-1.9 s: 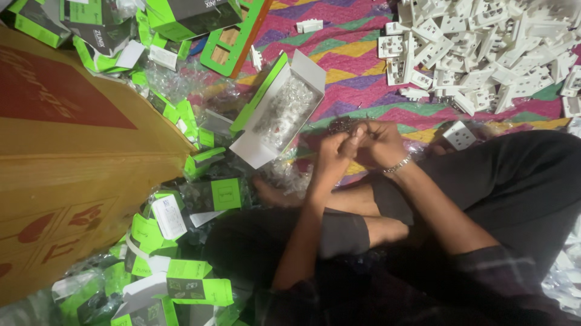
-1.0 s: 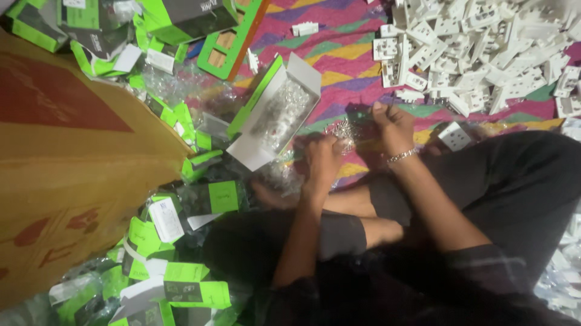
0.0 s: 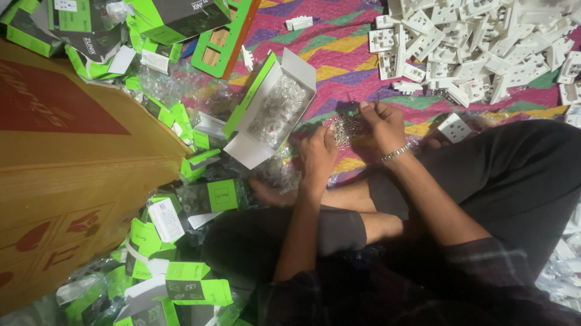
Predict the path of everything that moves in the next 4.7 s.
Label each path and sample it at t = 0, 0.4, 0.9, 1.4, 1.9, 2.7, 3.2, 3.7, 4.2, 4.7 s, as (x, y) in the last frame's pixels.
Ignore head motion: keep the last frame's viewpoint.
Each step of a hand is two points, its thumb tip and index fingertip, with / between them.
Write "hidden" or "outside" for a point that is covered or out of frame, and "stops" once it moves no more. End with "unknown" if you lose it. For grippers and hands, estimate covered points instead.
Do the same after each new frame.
thin metal tool: (378, 105) (357, 126) (331, 152) (329, 156) hidden hidden hidden hidden (349, 101) (359, 108)
small clear screw packet: hidden hidden hidden hidden (284, 114) (331, 121) (336, 129) (341, 116) (336, 116) (351, 125)
left hand: (332, 129)/(331, 134) (314, 151)/(309, 150) (285, 119)/(279, 110) (287, 124)/(283, 117) (286, 108)/(284, 111) (319, 121)/(323, 121) (328, 126)/(330, 123) (338, 125)/(331, 114) (335, 119)/(340, 126) (348, 128)/(349, 135)
right hand: (365, 105)/(363, 117) (336, 140)/(335, 139) (326, 163)/(319, 154) (322, 164)/(317, 152) (325, 146)/(324, 138) (343, 122)/(337, 119) (337, 135)/(333, 132) (348, 116)/(343, 119) (339, 119)/(337, 120) (349, 111)/(351, 126)

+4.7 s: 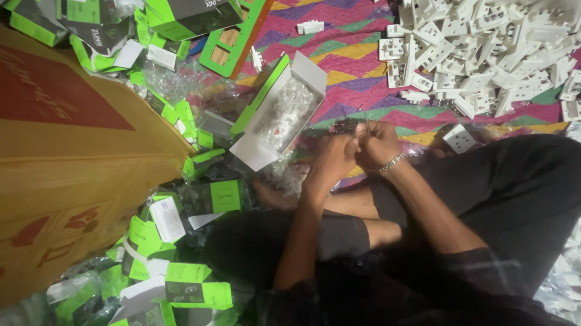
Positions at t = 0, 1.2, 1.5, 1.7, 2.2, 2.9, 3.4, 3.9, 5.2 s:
thin metal tool: (366, 122) (361, 120) (362, 119) (361, 120) (358, 121) (358, 123) (380, 109) (329, 175) hidden
small clear screw packet: (357, 139) (346, 132) (346, 137) (345, 135) (343, 134) (344, 135) (340, 135) hidden hidden
left hand: (354, 142)/(354, 149) (338, 133)/(342, 127) (341, 134)/(343, 130) (339, 130)/(339, 126) (338, 131)/(338, 128) (339, 135)/(339, 135) (338, 132)/(337, 138) (281, 132)/(278, 129) (345, 145)/(345, 141)
right hand: (356, 124)/(357, 139) (348, 130)/(347, 134) (349, 127)/(350, 132) (349, 124)/(354, 134) (348, 124)/(353, 135) (346, 126)/(349, 134) (365, 107)/(366, 113) (327, 185)/(309, 170) (357, 149)/(356, 153)

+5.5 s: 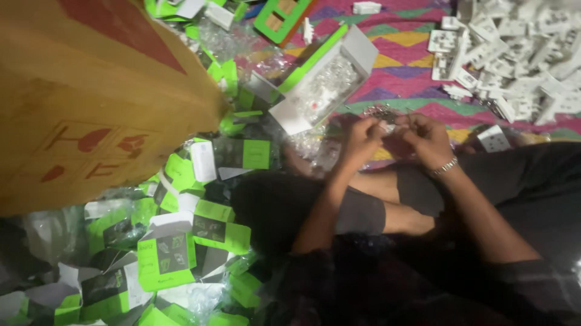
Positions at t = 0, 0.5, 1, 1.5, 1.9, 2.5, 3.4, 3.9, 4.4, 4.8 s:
thin metal tool: hidden hidden hidden hidden (393, 128) hidden hidden hidden (425, 110) (406, 118)
small clear screw packet: (388, 129) (396, 125) (394, 129) (394, 131) (383, 121) (391, 135) (391, 129) (404, 165) (379, 120) hidden
left hand: (382, 126)/(385, 128) (395, 132)/(393, 127) (393, 131)/(393, 130) (393, 132)/(395, 133) (382, 124)/(384, 121) (388, 138)/(393, 127) (388, 132)/(390, 131) (404, 166)/(403, 169) (379, 123)/(376, 110) (350, 129)/(346, 134)
right hand: (400, 130)/(397, 129) (405, 131)/(401, 132) (398, 134)/(398, 134) (398, 137)/(400, 135) (399, 138)/(400, 133) (395, 141)/(393, 138) (395, 129)/(392, 127) (436, 97)/(429, 112) (411, 109)/(410, 120) (380, 148)/(375, 138)

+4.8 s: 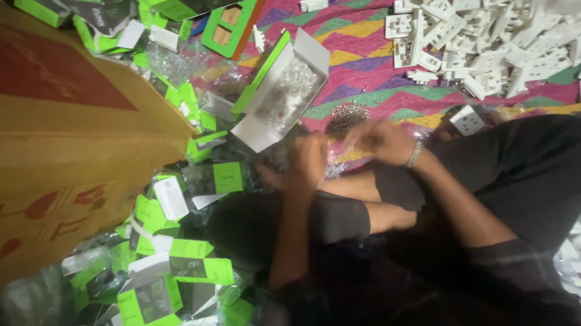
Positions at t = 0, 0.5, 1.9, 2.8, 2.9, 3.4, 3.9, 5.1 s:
thin metal tool: (374, 114) (352, 129) hidden hidden hidden hidden hidden (421, 75)
small clear screw packet: hidden hidden (353, 121) (352, 126) (357, 124) (372, 151) (352, 119) (355, 131)
left hand: (320, 134)/(317, 139) (282, 97)/(283, 96) (352, 126)/(354, 125) (346, 125)/(350, 117) (349, 128)/(355, 121) (371, 148)/(374, 142) (352, 123)/(353, 119) (361, 133)/(366, 127)
right hand: (352, 150)/(346, 140) (348, 139)/(344, 127) (360, 125)/(356, 124) (356, 128)/(353, 121) (361, 126)/(357, 117) (403, 76)/(398, 88) (358, 119)/(357, 120) (412, 66)/(402, 84)

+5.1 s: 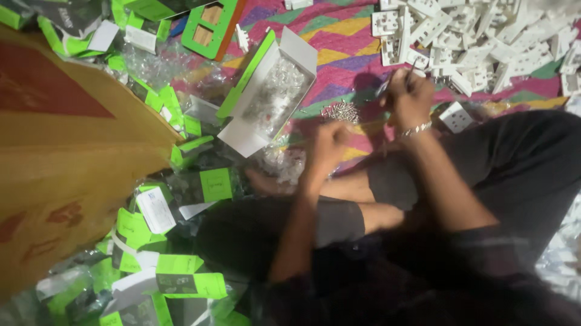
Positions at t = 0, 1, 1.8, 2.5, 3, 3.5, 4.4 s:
thin metal tool: (409, 74) (362, 101) (355, 106) (355, 105) (354, 104) (348, 106) hidden
small clear screw packet: (346, 132) (331, 116) (340, 116) (346, 120) hidden hidden hidden
left hand: (352, 135)/(356, 128) (327, 117)/(322, 105) (341, 120)/(340, 106) (348, 126)/(346, 112) (282, 122)/(273, 126) (274, 100)/(275, 99) (335, 123)/(335, 116)
right hand: (401, 65)/(391, 84) (346, 111)/(346, 111) (346, 112)/(342, 114) (348, 111)/(348, 118) (345, 105)/(346, 117) (340, 113)/(342, 120) (342, 115)/(338, 115)

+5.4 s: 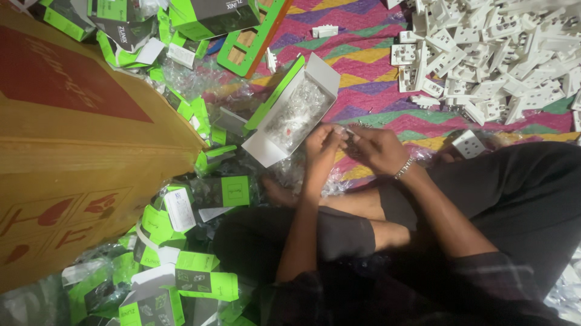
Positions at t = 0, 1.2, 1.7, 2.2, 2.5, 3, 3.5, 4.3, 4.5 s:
thin metal tool: (352, 133) hidden hidden (405, 110) (401, 110) (395, 111) (369, 130) (331, 159) (333, 157)
small clear screw packet: (340, 131) (357, 133) (375, 172) (355, 130) (349, 141) (340, 138) hidden hidden hidden
left hand: (339, 131)/(343, 131) (360, 136)/(363, 139) (370, 171)/(373, 172) (352, 139)/(352, 119) (348, 145)/(354, 139) (338, 140)/(343, 135) (286, 147)/(277, 146) (293, 124)/(294, 118) (292, 123)/(291, 116)
right hand: (356, 140)/(347, 131) (364, 130)/(357, 128) (431, 80)/(424, 97) (392, 100)/(387, 112) (417, 92)/(407, 104) (383, 103)/(382, 114) (340, 195)/(323, 183) (331, 169)/(330, 153) (333, 168)/(332, 158)

